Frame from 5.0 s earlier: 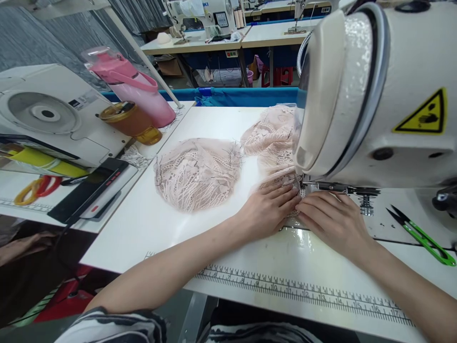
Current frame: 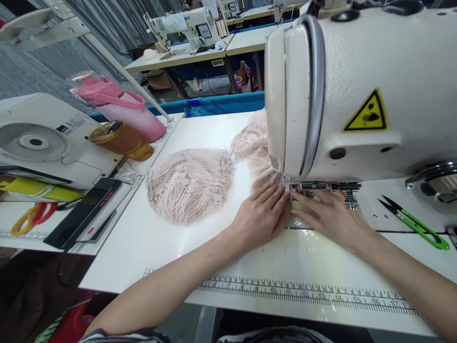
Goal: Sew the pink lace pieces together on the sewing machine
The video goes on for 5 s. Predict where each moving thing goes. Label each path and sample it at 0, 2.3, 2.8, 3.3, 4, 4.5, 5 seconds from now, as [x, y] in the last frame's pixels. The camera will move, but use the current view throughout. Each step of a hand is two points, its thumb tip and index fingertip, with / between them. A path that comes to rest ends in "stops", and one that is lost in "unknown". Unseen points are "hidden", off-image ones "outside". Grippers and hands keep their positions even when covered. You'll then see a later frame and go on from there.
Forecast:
pink lace piece: [266, 172] [267, 163] stops
pink lace piece: [190, 185] [190, 186] [191, 188] [178, 196] [271, 246] [274, 217] [269, 210]
left hand: [288, 212]/[292, 195] [220, 202]/[201, 202] [217, 196]/[211, 182] [195, 199]/[209, 192] [295, 240]/[279, 236] [295, 217]/[299, 197] [293, 212]/[296, 195]

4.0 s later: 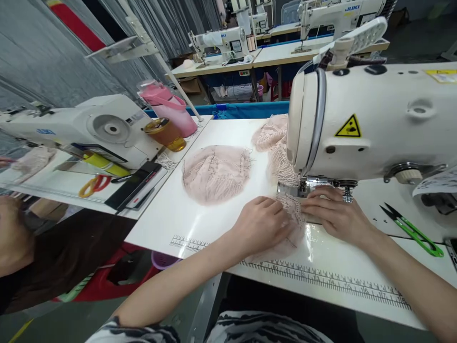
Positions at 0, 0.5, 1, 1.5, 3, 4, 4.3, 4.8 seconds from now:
pink lace piece: [277, 230] [281, 208] [278, 202] [278, 202] [281, 199] [281, 196] stops
left hand: [297, 226]/[284, 223] [300, 209]/[305, 194] [298, 205]/[302, 193] [298, 206]/[303, 192] [292, 210]/[293, 197] [287, 209]/[302, 198] [285, 209]/[300, 195] [280, 208]/[299, 193]
right hand: [321, 208]/[303, 211] [320, 204]/[305, 203] [317, 202]/[300, 195] [316, 201]/[299, 194] [310, 210]/[301, 208] [307, 211]/[298, 212] [304, 211]/[294, 209] [304, 208]/[293, 207]

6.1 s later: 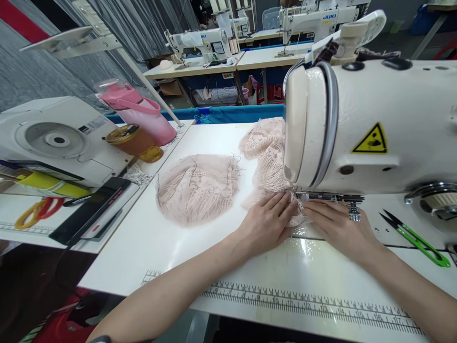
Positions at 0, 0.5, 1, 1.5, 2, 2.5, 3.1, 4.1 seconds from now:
pink lace piece: [274, 206] [274, 205] [272, 201] [269, 202] [271, 199] [271, 198] [273, 197] [270, 192]
left hand: [293, 224]/[296, 203] [292, 223]/[300, 209] [285, 221]/[293, 209] [292, 226]/[299, 221] [280, 224]/[292, 208] [290, 230]/[294, 209] [295, 228]/[298, 208] [285, 221]/[294, 209]
right hand: [316, 213]/[304, 209] [317, 212]/[303, 208] [310, 219]/[296, 215] [304, 221]/[296, 223] [304, 226]/[291, 223] [310, 220]/[297, 219] [313, 218]/[299, 213] [311, 217]/[297, 214]

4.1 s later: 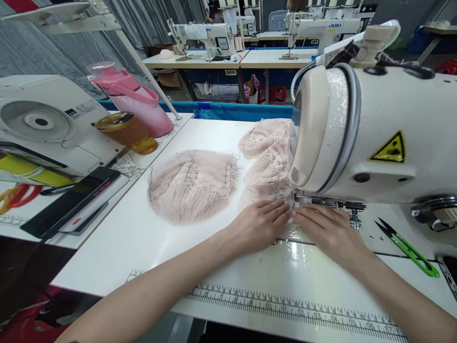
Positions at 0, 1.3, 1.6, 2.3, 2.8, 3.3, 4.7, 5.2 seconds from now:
left hand: [282, 224]/[292, 212] [283, 235]/[273, 237] [283, 241]/[275, 242] [283, 238]/[297, 213] [285, 237]/[298, 214] [287, 234]/[298, 210] [282, 228]/[291, 215] [285, 226]/[292, 210]
right hand: [308, 222]/[295, 217] [297, 241]/[292, 242] [296, 242]/[290, 244] [297, 240]/[291, 243] [298, 238]/[294, 244] [305, 233]/[296, 238] [305, 232]/[292, 232] [306, 225]/[294, 224]

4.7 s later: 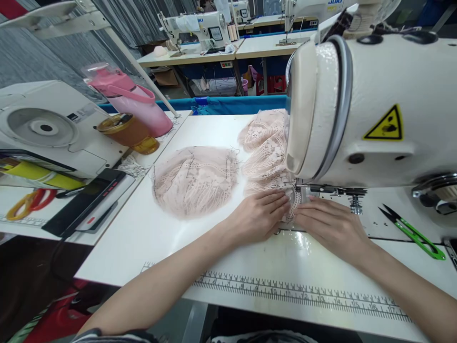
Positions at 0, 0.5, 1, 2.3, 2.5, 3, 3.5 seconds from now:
pink lace piece: [270, 180] [270, 178] [268, 176] [268, 174] stops
left hand: [284, 219]/[293, 206] [287, 217]/[293, 201] [290, 220]/[297, 201] [293, 213]/[297, 197] [292, 212]/[296, 196] [290, 213]/[294, 193] [291, 213]/[293, 192]
right hand: [307, 222]/[294, 222] [308, 214]/[296, 214] [315, 207]/[302, 207] [306, 213]/[299, 202] [304, 213]/[297, 203] [301, 214]/[296, 199] [305, 209]/[300, 195]

